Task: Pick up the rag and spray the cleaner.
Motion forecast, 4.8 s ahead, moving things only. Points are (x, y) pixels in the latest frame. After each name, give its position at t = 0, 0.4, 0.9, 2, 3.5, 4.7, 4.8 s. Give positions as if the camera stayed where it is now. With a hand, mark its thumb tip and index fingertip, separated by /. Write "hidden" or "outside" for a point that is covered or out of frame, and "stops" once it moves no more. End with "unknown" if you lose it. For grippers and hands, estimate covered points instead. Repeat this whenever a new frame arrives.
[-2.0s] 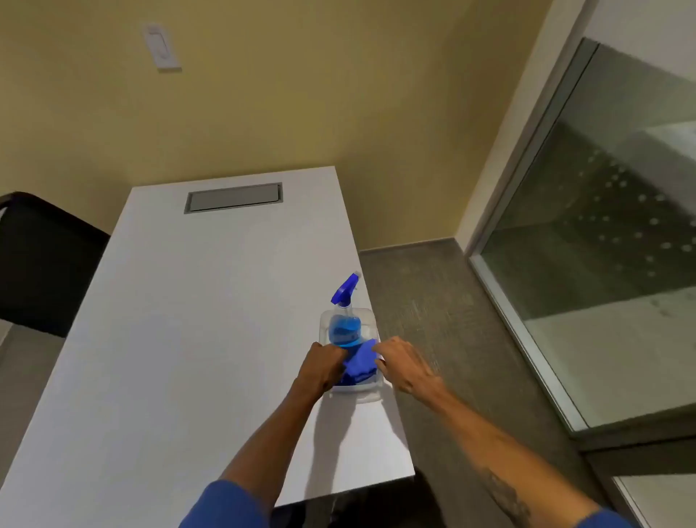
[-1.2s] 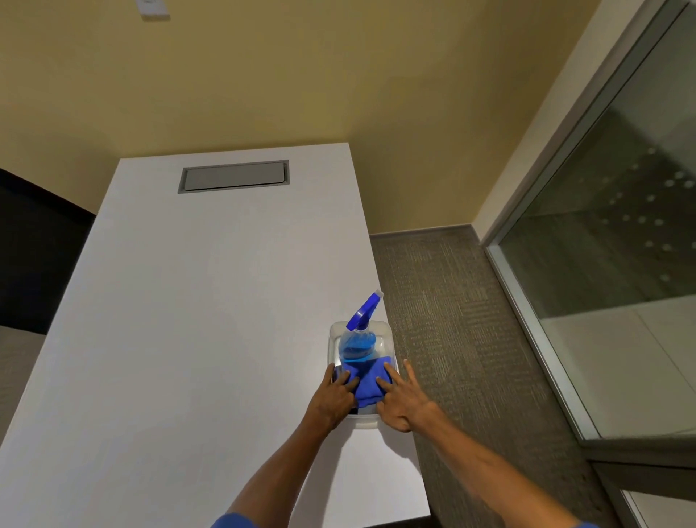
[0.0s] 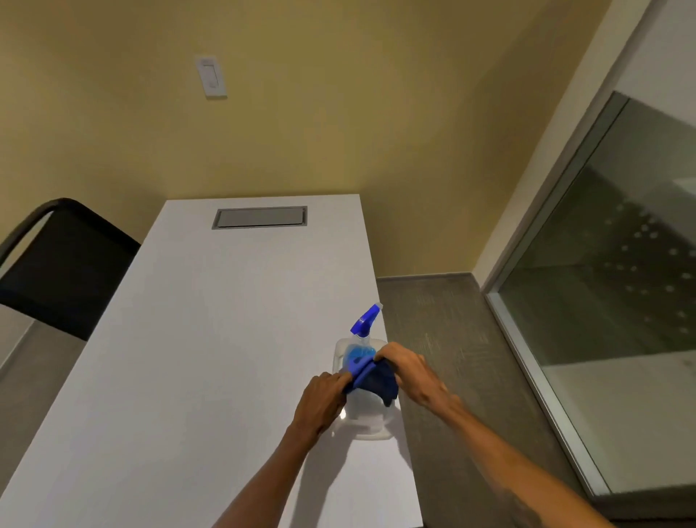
blue and gray rag: (374, 379) (394, 370) (391, 366) (320, 387) (394, 312) (413, 313) (415, 313)
spray bottle of blue cleaner: (362, 344) (362, 344) hidden (362, 355) (464, 425) (522, 464) (531, 470)
left hand: (350, 385)/(354, 368) (358, 361)/(368, 348) (355, 315)/(350, 294) (298, 344)/(317, 354) (371, 269)/(392, 282) (383, 255)/(412, 275) (382, 255)/(413, 274)
right hand: (384, 366)/(377, 361) (411, 353)/(404, 340) (432, 322)/(420, 314) (356, 350)/(384, 324) (436, 336)/(428, 336) (487, 340)/(481, 361) (494, 337)/(490, 370)

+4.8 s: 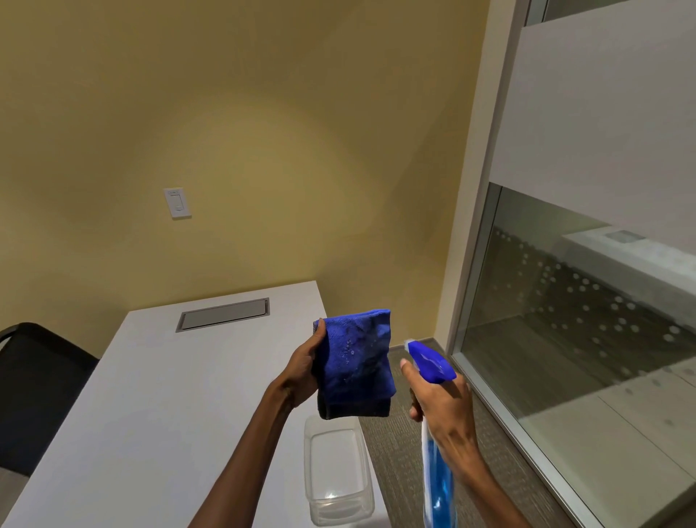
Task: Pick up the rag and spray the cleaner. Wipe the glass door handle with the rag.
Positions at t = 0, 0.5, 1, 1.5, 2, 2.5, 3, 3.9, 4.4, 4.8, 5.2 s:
blue and gray rag: (355, 363) (355, 365) (347, 365) (316, 359) (280, 358) (278, 352) (292, 348) (464, 349) outside outside outside
spray bottle of blue cleaner: (436, 452) (446, 448) (413, 449) (358, 413) (327, 396) (324, 401) (328, 402) (369, 415) hidden hidden hidden
left hand: (321, 319)/(349, 331) (330, 319)/(354, 333) (328, 324)/(348, 336) (288, 327)/(311, 334) (254, 327)/(277, 336) (255, 324)/(275, 334) (268, 322)/(286, 330) (446, 293)/(472, 317) outside outside outside
right hand: (404, 363)/(408, 391) (411, 358)/(415, 383) (374, 373)/(377, 391) (340, 365)/(350, 370) (317, 378)/(335, 370) (324, 385)/(336, 377) (324, 400)/(338, 377) (516, 335)/(501, 337) outside outside unknown

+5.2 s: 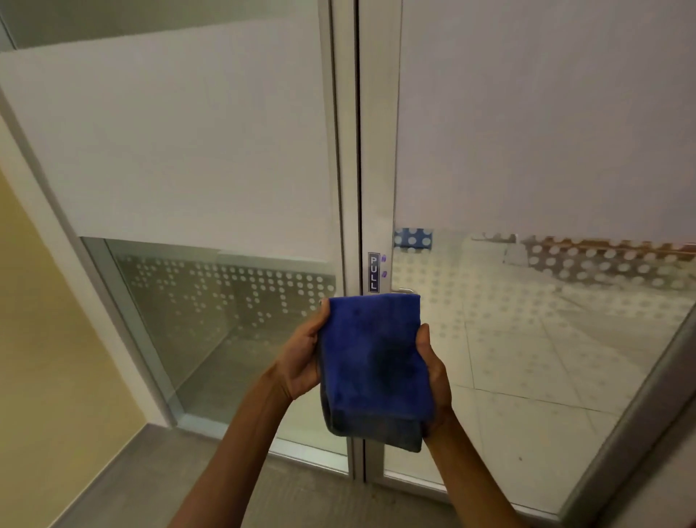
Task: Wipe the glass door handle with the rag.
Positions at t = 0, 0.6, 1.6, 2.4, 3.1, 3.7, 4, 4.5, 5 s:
blue and gray rag: (374, 368) (352, 302) hidden (395, 257) (393, 257) (397, 267) (399, 288) (396, 299) (393, 307)
left hand: (332, 307)/(355, 315) (344, 241)/(361, 243) (356, 194)/(359, 164) (362, 201)/(361, 165) (362, 201)/(363, 167) stops

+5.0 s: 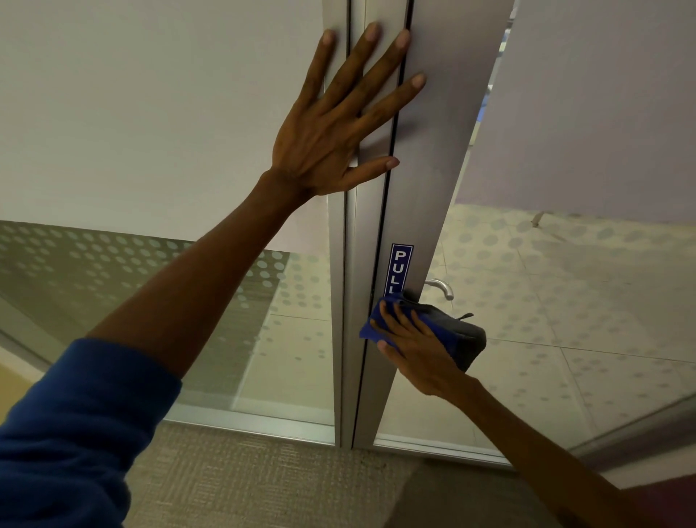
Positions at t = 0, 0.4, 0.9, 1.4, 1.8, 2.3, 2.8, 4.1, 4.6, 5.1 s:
blue and gray rag: (428, 329) (425, 328) (431, 330) (436, 333) (439, 339) (441, 331) (445, 330) (443, 339) (446, 327) (447, 336)
left hand: (404, 155)/(422, 70) (402, 153)/(420, 69) (401, 151)/(421, 69) (403, 149)/(418, 67) (404, 152)/(423, 75) (402, 150)/(420, 76) (401, 154)/(421, 77) (398, 145)/(405, 75) (400, 145)/(408, 78) (400, 154)/(417, 78)
right hand: (386, 341)/(377, 316) (387, 357)/(371, 329) (419, 363)/(389, 338) (411, 358)/(391, 334) (377, 337)/(384, 316) (399, 349)/(390, 322) (411, 351)/(399, 326) (387, 356)/(391, 347) (426, 349)/(412, 345) (411, 353)/(410, 348)

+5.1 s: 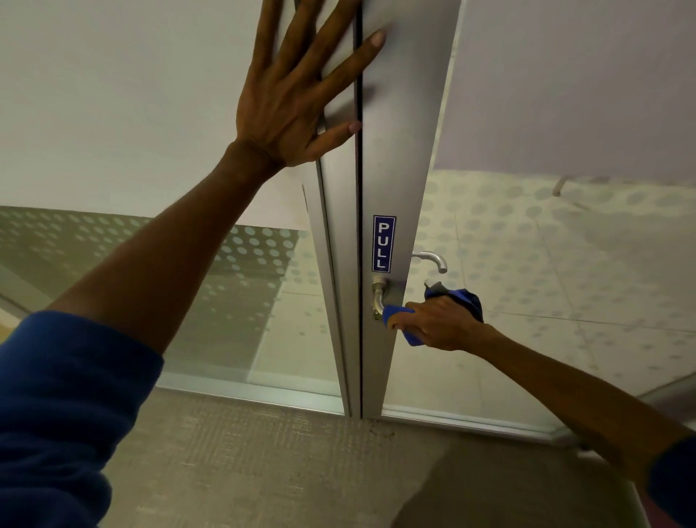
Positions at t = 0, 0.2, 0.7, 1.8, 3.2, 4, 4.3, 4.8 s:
blue and gray rag: (437, 310) (429, 322) (430, 318) (436, 314) (432, 312) (401, 416) (415, 430) (442, 412)
left hand: (369, 118)/(379, 29) (371, 118)/(376, 34) (370, 112)/(373, 26) (368, 118)/(376, 30) (365, 125)/(377, 25) (367, 126)/(378, 28) (390, 194)/(399, 111) (397, 299)/(410, 254)
right hand: (400, 327)/(401, 322) (392, 309)/(391, 308) (370, 313)/(375, 306) (393, 315)/(398, 315) (426, 343)/(404, 324) (452, 374)/(434, 348) (442, 386)/(407, 362) (515, 377)/(462, 357)

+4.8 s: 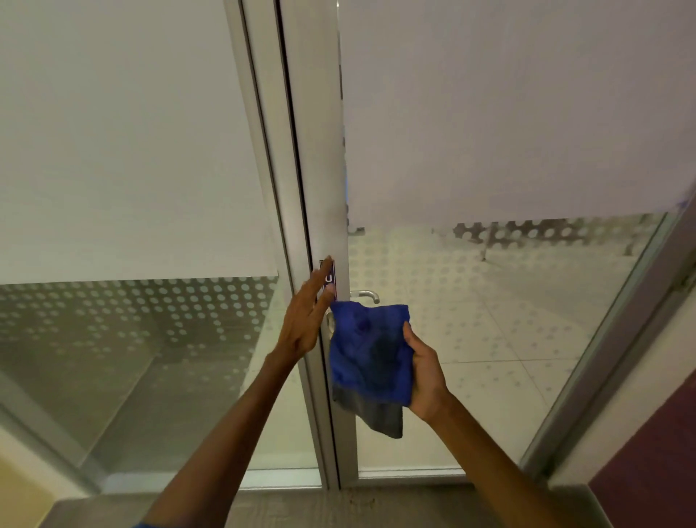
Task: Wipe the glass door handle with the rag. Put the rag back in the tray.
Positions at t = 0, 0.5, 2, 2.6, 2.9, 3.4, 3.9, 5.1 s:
blue and gray rag: (370, 364) (377, 366) (303, 440) (298, 406) (292, 414) (271, 419) (193, 510) hidden
left hand: (328, 285)/(335, 265) (327, 327)/(350, 330) (252, 417)/(271, 382) (227, 383)/(249, 381) (219, 387)/(254, 374) (231, 422)/(238, 393) outside/(142, 498) unknown
right hand: (405, 330)/(377, 328) (413, 326)/(386, 325) (350, 417)/(336, 375) (370, 375)/(342, 401) (357, 391)/(326, 377) (311, 401)/(301, 382) (249, 470)/(231, 463) outside

